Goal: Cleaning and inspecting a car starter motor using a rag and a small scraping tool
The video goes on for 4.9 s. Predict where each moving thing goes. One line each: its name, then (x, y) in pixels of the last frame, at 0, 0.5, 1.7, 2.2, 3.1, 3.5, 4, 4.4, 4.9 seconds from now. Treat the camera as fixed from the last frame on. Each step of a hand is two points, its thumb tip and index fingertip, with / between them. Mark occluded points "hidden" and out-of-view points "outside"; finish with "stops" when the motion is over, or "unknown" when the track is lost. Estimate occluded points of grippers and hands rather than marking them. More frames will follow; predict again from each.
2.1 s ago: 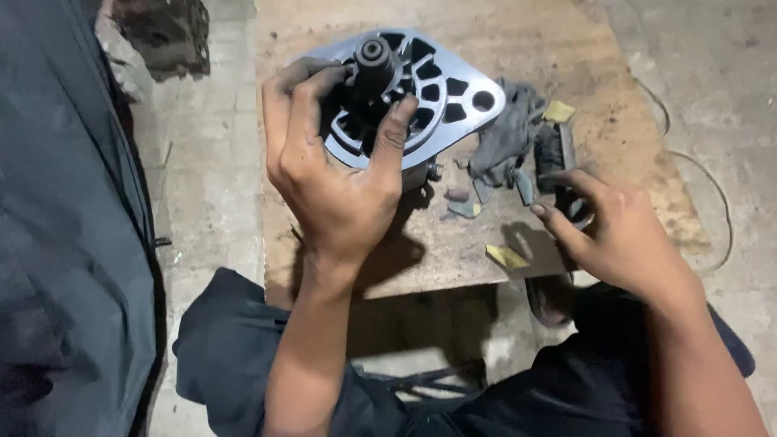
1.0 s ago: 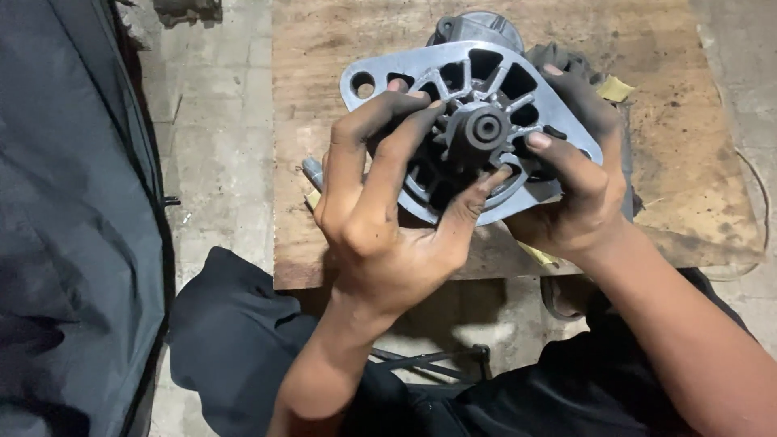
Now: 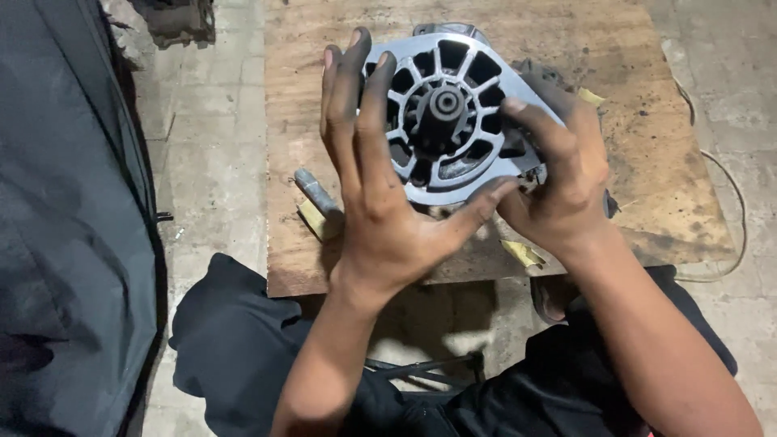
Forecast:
grey metal starter motor: (447, 109) (427, 147) (433, 139) (433, 141) (429, 140) (427, 141) (421, 144) (426, 153) (487, 142)
grey rag: (540, 75) (540, 75) (642, 41) (567, 85) (572, 76) stops
small metal scraping tool with frayed wire tip: hidden hidden hidden (540, 120) (533, 125) (538, 117) (587, 99) (603, 170) hidden
left hand: (513, 182)/(384, 68) (466, 235)/(380, 113) (471, 230)/(395, 112) (470, 231)/(394, 112) (467, 230)/(392, 112) (466, 233)/(392, 114) (468, 236)/(390, 111) (469, 241)/(382, 112) (490, 249)/(453, 133)
right hand: (490, 180)/(520, 105) (526, 133)/(518, 99) outside (573, 96)/(580, 84) (518, 148)/(521, 93) (530, 144)/(525, 127) (528, 148)/(506, 88) (484, 180)/(489, 117) (575, 128)/(599, 77)

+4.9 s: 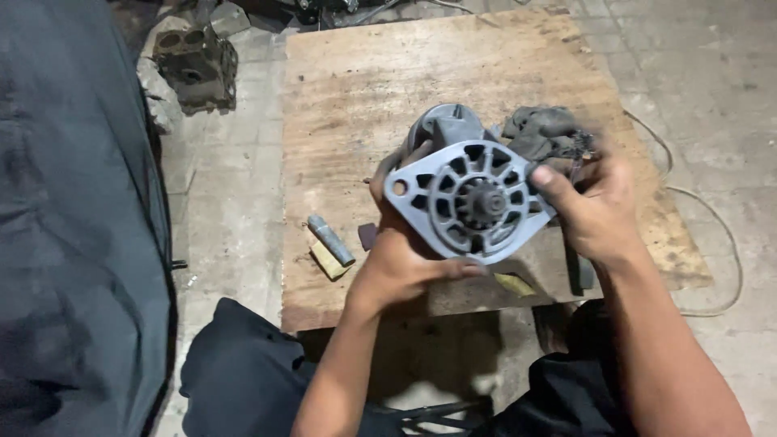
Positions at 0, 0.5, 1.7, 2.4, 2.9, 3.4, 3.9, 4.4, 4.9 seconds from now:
grey metal starter motor: (467, 186) (473, 190) (464, 192) (428, 202) (416, 204) (411, 203) (417, 203) stops
small metal scraping tool with frayed wire tip: (583, 155) (582, 157) (633, 189) (535, 193) (525, 207) (503, 209) (506, 203) (512, 207) (538, 210)
left hand: (475, 271)/(441, 180) (437, 229)/(413, 165) (402, 175)/(428, 152) (353, 192)/(383, 176) (344, 197)/(369, 180) (351, 197)/(366, 179) (350, 218)/(365, 191) (428, 270)/(399, 218) (428, 238)/(422, 210)
right hand: (533, 172)/(549, 134) (544, 172)/(547, 150) (535, 157)/(537, 141) (498, 193)/(494, 171) (478, 210)/(476, 184) (483, 217)/(482, 188) (503, 193)/(490, 175) (511, 198)/(505, 177) (549, 205)/(553, 166)

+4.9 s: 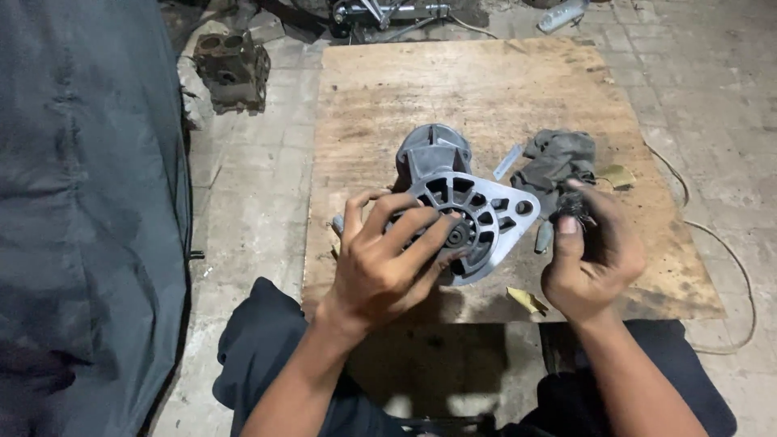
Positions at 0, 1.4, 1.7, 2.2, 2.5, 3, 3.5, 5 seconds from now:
grey metal starter motor: (449, 206) (440, 203) (437, 204) (431, 202) (434, 201) (436, 201) (439, 204) (431, 203)
small metal scraping tool with frayed wire tip: (573, 212) (501, 299) (503, 300) (506, 303) (513, 277) (513, 289) (519, 297) (491, 204)
left hand: (453, 242)/(450, 216) (455, 248)/(437, 227) (462, 249)/(439, 226) (457, 249)/(435, 225) (452, 242)/(435, 224) (451, 247)/(435, 223) (463, 253)/(439, 225) (469, 250)/(437, 228)
right hand: (570, 222)/(575, 186) (464, 286)/(480, 297) (473, 279)/(479, 283) (479, 284)/(493, 300) (487, 257)/(510, 279) (482, 293)/(478, 286) (497, 295)/(507, 300) (492, 209)/(471, 212)

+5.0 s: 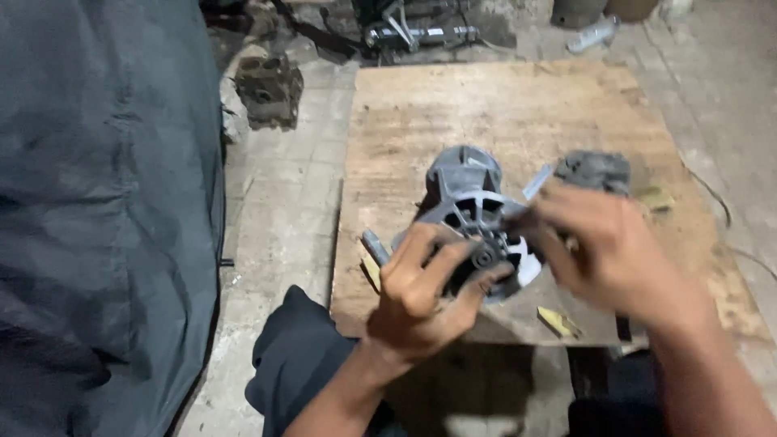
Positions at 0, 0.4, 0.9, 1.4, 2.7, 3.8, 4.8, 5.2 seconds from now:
small metal scraping tool with frayed wire tip: (528, 223) (533, 201) (505, 196) (512, 202) (541, 193) (670, 186) (630, 189) (642, 192)
left hand: (508, 268)/(476, 245) (505, 264)/(478, 243) (505, 262)/(480, 242) (504, 264)/(478, 244) (506, 268)/(480, 243) (492, 270)/(480, 246) (511, 272)/(481, 245) (415, 224)/(414, 232)
right hand: (529, 228)/(508, 231) (532, 210)/(515, 213) (498, 205)/(485, 207) (501, 217)/(487, 222) (529, 217)/(512, 209) (698, 181)/(694, 181) (631, 174)/(627, 192) (656, 166)/(643, 196)

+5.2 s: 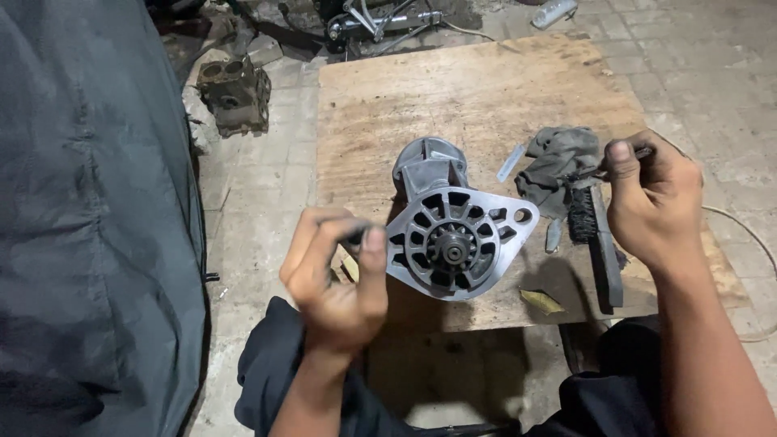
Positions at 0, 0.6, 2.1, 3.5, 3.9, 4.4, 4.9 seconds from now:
grey metal starter motor: (443, 221) (452, 220) (452, 223) (420, 240) (404, 262) (415, 278) (410, 264)
small metal scraping tool with frayed wire tip: (605, 168) (548, 195) (542, 197) hidden hidden hidden hidden
left hand: (375, 229)/(376, 236) (453, 265)/(443, 236) (360, 236)/(371, 230) (363, 253)/(387, 245) (375, 255)/(400, 257) (420, 366)/(423, 313) (399, 356)/(406, 353)
right hand: (615, 140)/(607, 171) (539, 195)/(556, 223) (540, 186)/(563, 221) (492, 207)/(473, 239) (435, 226)/(439, 247) (441, 292)/(456, 243) (463, 328)/(489, 210)

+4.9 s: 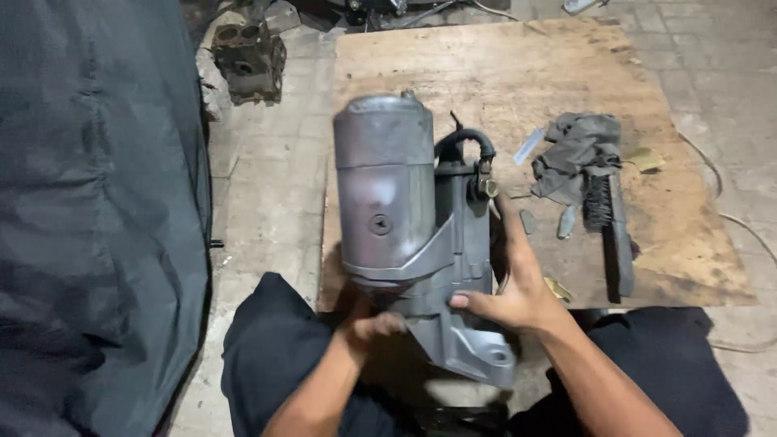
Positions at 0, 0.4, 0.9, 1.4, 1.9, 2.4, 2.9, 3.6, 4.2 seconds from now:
grey metal starter motor: (419, 237) (474, 223) (490, 205) (513, 143) (472, 132) (470, 162) (479, 160) (532, 163) (585, 151)
left hand: (398, 330)/(405, 328) (441, 291)/(429, 221) (463, 277)/(453, 204) (539, 186)/(454, 105) (485, 146)/(443, 89) (484, 221)/(425, 135) (509, 199)/(429, 130) (558, 217)/(477, 106) (627, 191)/(541, 90)
right hand: (468, 302)/(506, 186) (482, 219)/(527, 130) (516, 167)/(524, 133) (552, 117)/(511, 128) (497, 121)/(522, 97) (508, 193)/(519, 151) (507, 201)/(525, 154) (534, 224)/(524, 192) (563, 252)/(538, 192)

